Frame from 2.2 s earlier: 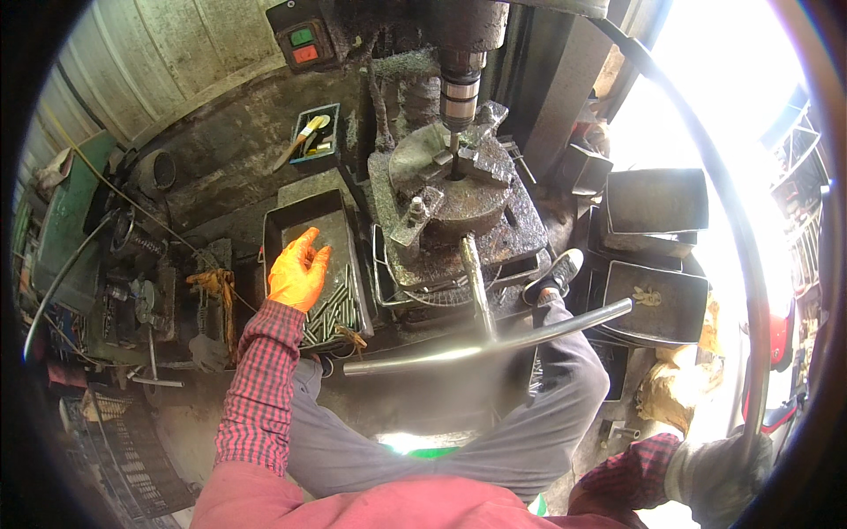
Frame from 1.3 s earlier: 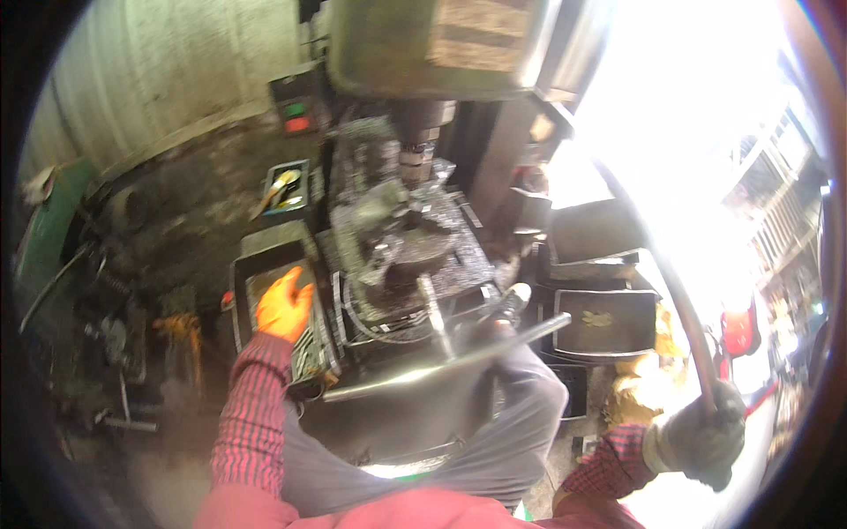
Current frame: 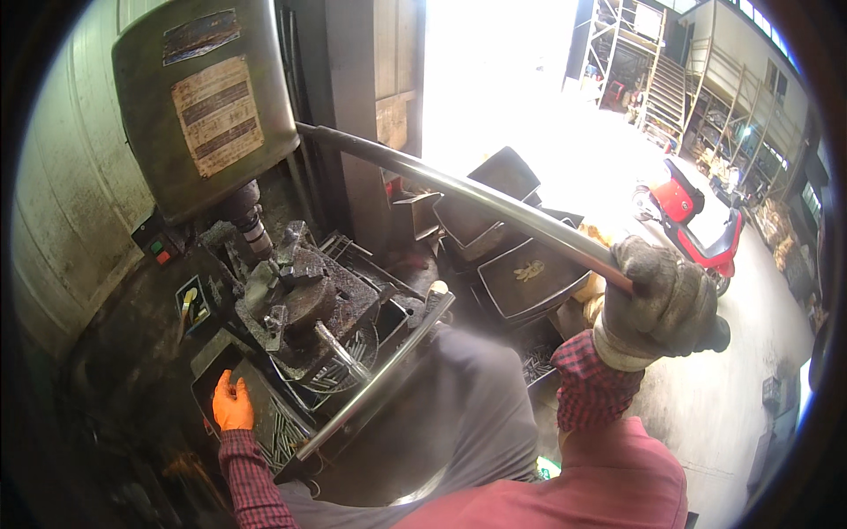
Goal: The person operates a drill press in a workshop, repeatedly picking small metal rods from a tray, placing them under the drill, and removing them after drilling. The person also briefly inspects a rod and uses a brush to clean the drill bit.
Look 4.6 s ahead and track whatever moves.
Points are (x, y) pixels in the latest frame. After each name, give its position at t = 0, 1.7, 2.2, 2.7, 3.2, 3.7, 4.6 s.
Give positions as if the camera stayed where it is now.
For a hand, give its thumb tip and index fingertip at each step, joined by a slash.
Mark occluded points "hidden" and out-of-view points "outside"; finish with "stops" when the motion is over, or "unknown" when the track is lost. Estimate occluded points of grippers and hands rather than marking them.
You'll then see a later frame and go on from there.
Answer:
long curved metal feed lever: (483, 196) (464, 123) stops
steel T-handle chuck wrench: (377, 380) (377, 380) (375, 385) (354, 371) (374, 383) stops
small metal rod: (269, 283) (269, 283) (269, 283) (269, 283) (273, 264) (261, 264) (277, 271)
left hand: (241, 382)/(226, 371) (276, 403)/(259, 388) (364, 425)/(356, 407) (275, 294)/(259, 286) (282, 272)/(277, 274) (248, 261)/(249, 260) (270, 267)/(269, 269)
right hand: (634, 240)/(652, 266) (498, 213)/(496, 204) (427, 241)/(405, 266) (355, 367)/(355, 301) (391, 365)/(393, 332) (442, 428)/(412, 402) (451, 415)/(433, 389)

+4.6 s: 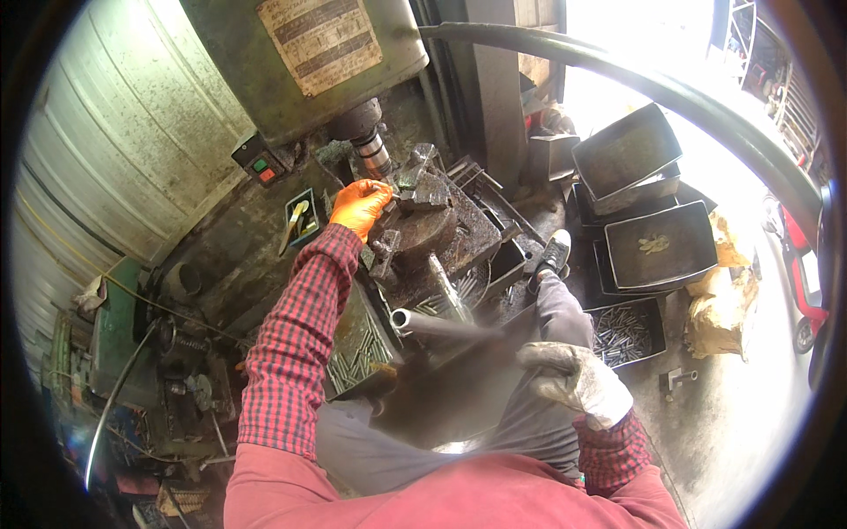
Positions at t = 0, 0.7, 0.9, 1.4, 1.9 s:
left hand: (390, 188)/(388, 190) (402, 189)/(402, 189) (402, 189)/(402, 187) (404, 188)/(399, 181) (280, 242)/(263, 236)
right hand: (535, 389)/(528, 354) (454, 375)/(440, 310) (467, 333)/(464, 286) (485, 308)/(484, 260) (507, 266)/(529, 257)

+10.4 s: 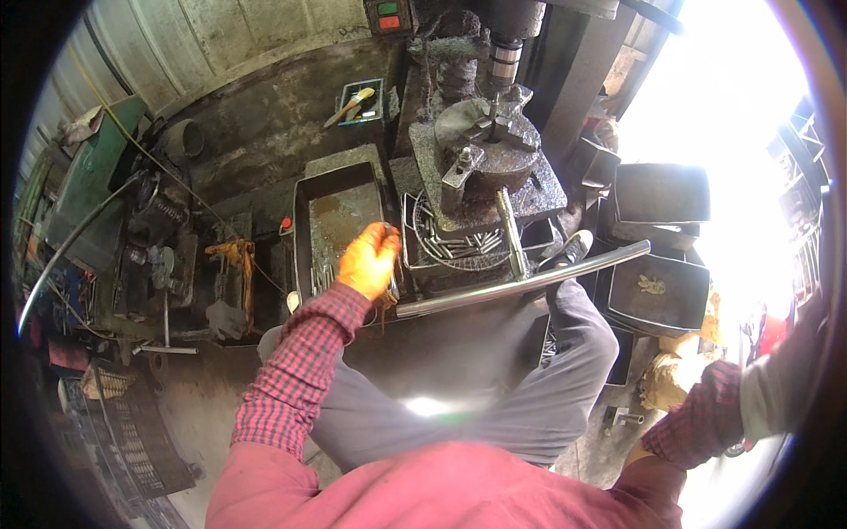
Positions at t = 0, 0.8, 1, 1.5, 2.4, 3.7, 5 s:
steel T-handle chuck wrench: (524, 283) (527, 285) (527, 283) (504, 292) (513, 292) (507, 292) (522, 295)
small metal rod: hidden hidden hidden (343, 216) (466, 105) (491, 111) (493, 127)
left hand: (393, 240)/(392, 237) (450, 267)/(446, 269) (460, 260)/(450, 259) (339, 212)/(341, 205) (445, 104)/(449, 99) (486, 123)/(480, 118) (326, 112)/(324, 112)

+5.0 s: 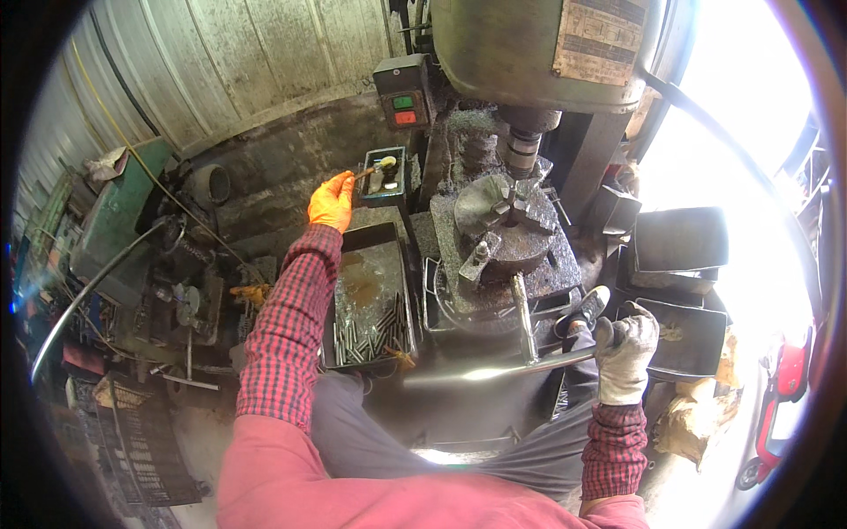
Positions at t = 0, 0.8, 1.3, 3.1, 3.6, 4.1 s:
long curved metal feed lever: (765, 179) (765, 179) (765, 179) hidden hidden (750, 241)
wooden-handled brush: (369, 171) (440, 204) (381, 167) (371, 178) stops
left hand: (350, 179)/(348, 177) (399, 216)/(403, 207) (361, 179)/(359, 176) (364, 269)/(348, 249) (366, 275)/(351, 252) unknown

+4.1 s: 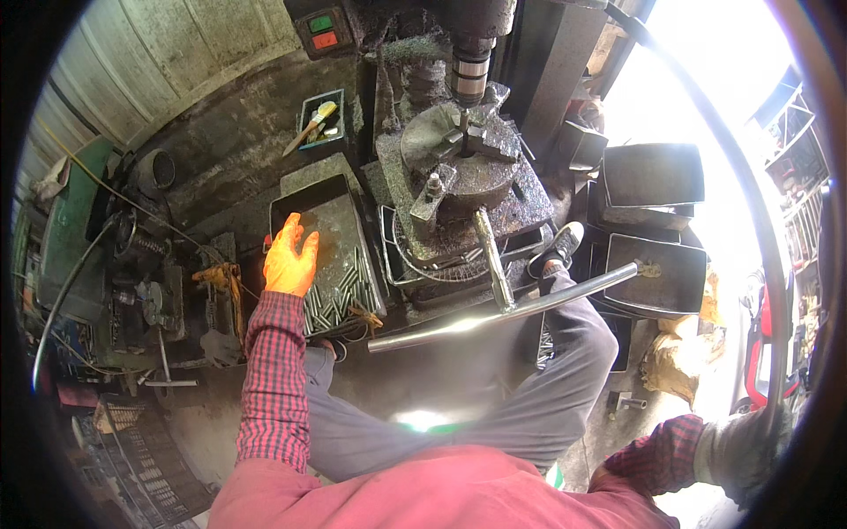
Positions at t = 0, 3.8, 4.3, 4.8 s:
thin metal tool with yellow wrapped handle: (365, 316) (365, 316) (374, 319) (379, 372)

